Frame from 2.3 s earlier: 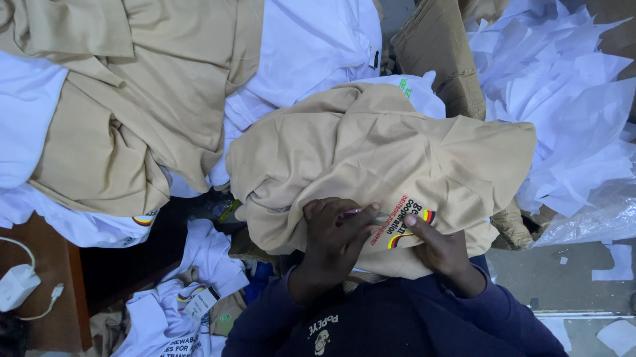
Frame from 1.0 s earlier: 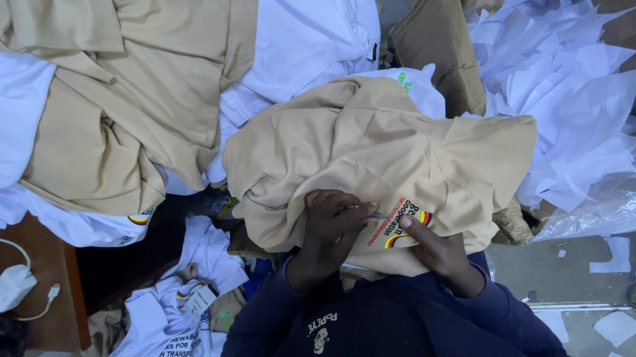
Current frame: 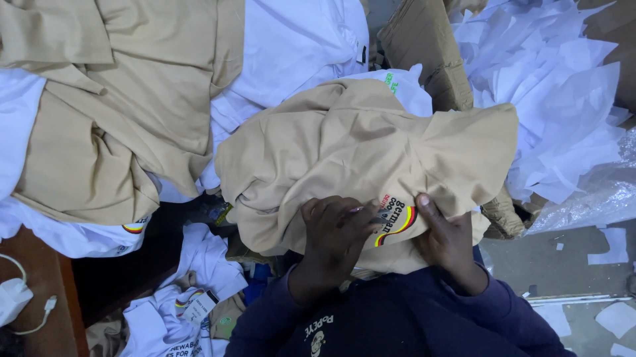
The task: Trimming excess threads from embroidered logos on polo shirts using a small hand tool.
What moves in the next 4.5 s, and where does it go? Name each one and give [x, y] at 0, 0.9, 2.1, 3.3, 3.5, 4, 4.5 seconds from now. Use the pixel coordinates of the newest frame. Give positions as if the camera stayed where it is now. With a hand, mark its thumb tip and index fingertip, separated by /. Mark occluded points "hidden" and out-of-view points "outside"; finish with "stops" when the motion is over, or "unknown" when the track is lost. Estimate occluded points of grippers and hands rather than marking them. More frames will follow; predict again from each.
small metal thread snips: [366, 212] [366, 208] [373, 209] [346, 219] hidden hidden hidden
left hand: [379, 227]/[379, 204] [382, 223]/[386, 203] [383, 223]/[391, 210] [338, 206]/[355, 204] [393, 308]/[405, 308] [361, 267]/[388, 248] [360, 209]/[369, 199]
right hand: [430, 197]/[433, 174] [421, 200]/[418, 187] [416, 204]/[417, 190] [422, 212]/[411, 186] [410, 212]/[390, 207] [413, 199]/[393, 198] [380, 306]/[358, 261]

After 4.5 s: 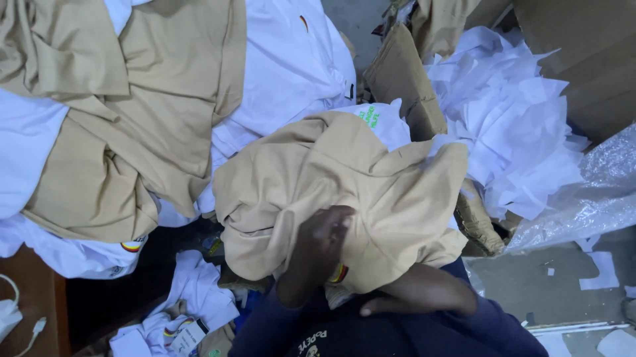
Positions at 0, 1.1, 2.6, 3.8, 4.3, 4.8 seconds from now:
beige embroidered polo shirt: [340, 196] [323, 204] [318, 197] stops
left hand: [345, 220]/[353, 212] [289, 182]/[292, 154] [353, 245]/[364, 225] [350, 234]/[346, 219] [350, 237]/[347, 215] [352, 233]/[350, 214]
right hand: [366, 315]/[346, 273] [393, 213]/[381, 200] [385, 208]/[373, 203] [379, 238]/[395, 217] [397, 217]/[389, 199] [396, 219]/[369, 210]

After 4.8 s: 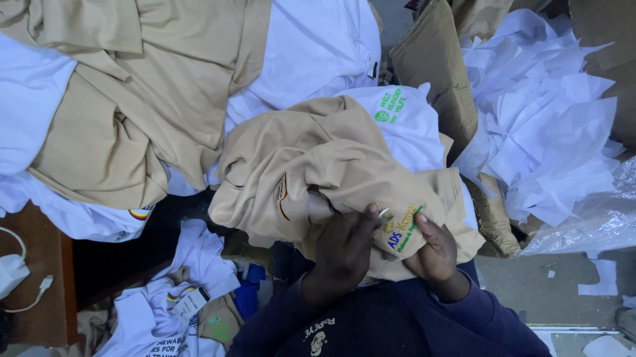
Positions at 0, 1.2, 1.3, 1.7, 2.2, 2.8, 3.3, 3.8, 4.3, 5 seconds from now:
left hand: [372, 227]/[373, 208] [365, 221]/[372, 202] [366, 221]/[370, 201] [371, 226]/[374, 202] [368, 223]/[376, 205] [365, 222]/[373, 201] [365, 220]/[373, 202] [382, 230]/[388, 207] [374, 231]/[388, 213] [377, 228]/[384, 206]
right hand: [418, 215]/[388, 202] [417, 227]/[398, 203] [418, 222]/[399, 197] [422, 215]/[395, 198] [421, 217]/[392, 202] [416, 219]/[390, 199] [417, 222]/[395, 203] [416, 213]/[407, 186] [415, 216]/[404, 192] [417, 213]/[408, 189]

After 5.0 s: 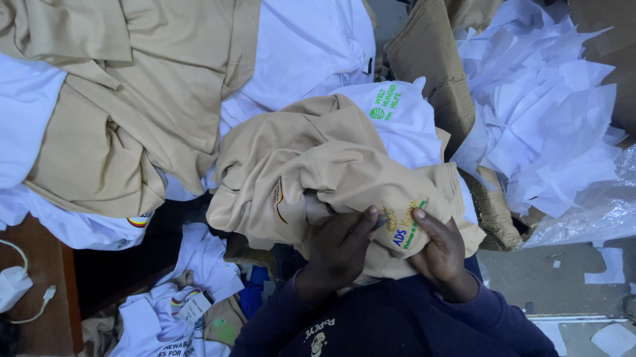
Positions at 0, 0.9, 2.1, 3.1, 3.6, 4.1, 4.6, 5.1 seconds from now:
right hand: [415, 211]/[405, 187] [415, 212]/[406, 185] [412, 209]/[402, 185] [422, 212]/[414, 196] [420, 213]/[411, 197] [419, 215]/[411, 197] stops

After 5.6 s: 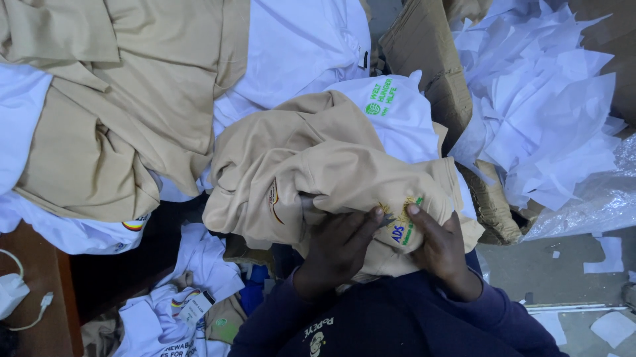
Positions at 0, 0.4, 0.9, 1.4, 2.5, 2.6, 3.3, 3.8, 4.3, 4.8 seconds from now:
small metal thread snips: [384, 221] [383, 228] [384, 229] [384, 228] hidden hidden hidden hidden hidden [380, 237]
left hand: [370, 233]/[382, 212] [371, 234]/[381, 215] [381, 239]/[390, 219] [376, 235]/[387, 216] [381, 242]/[412, 222] [326, 186]/[328, 152] [362, 222]/[363, 194] [363, 224]/[363, 225] [376, 221]/[382, 225] [372, 243]/[375, 229]
right hand: [417, 209]/[411, 189] [419, 203]/[411, 188] [420, 203]/[411, 191] [420, 206]/[409, 195] [418, 203]/[413, 178] [418, 200]/[409, 180] [427, 181]/[394, 175] [394, 201]/[391, 182] [395, 202]/[391, 187] [394, 200]/[389, 201]

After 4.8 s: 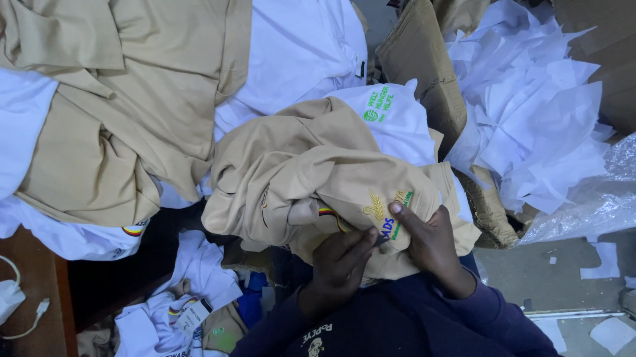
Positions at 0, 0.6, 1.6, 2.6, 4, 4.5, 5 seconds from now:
small metal thread snips: [379, 240] [362, 240] [388, 226] stops
left hand: [371, 247]/[374, 233] [362, 248]/[361, 228] [381, 236]/[386, 218] [372, 245]/[389, 227] [383, 241]/[391, 222] stops
right hand: [392, 204]/[388, 205] [418, 197]/[395, 189] [412, 192]/[422, 232] [399, 194]/[392, 223] [411, 199]/[394, 228] [413, 196]/[397, 222] [413, 196]/[392, 225]

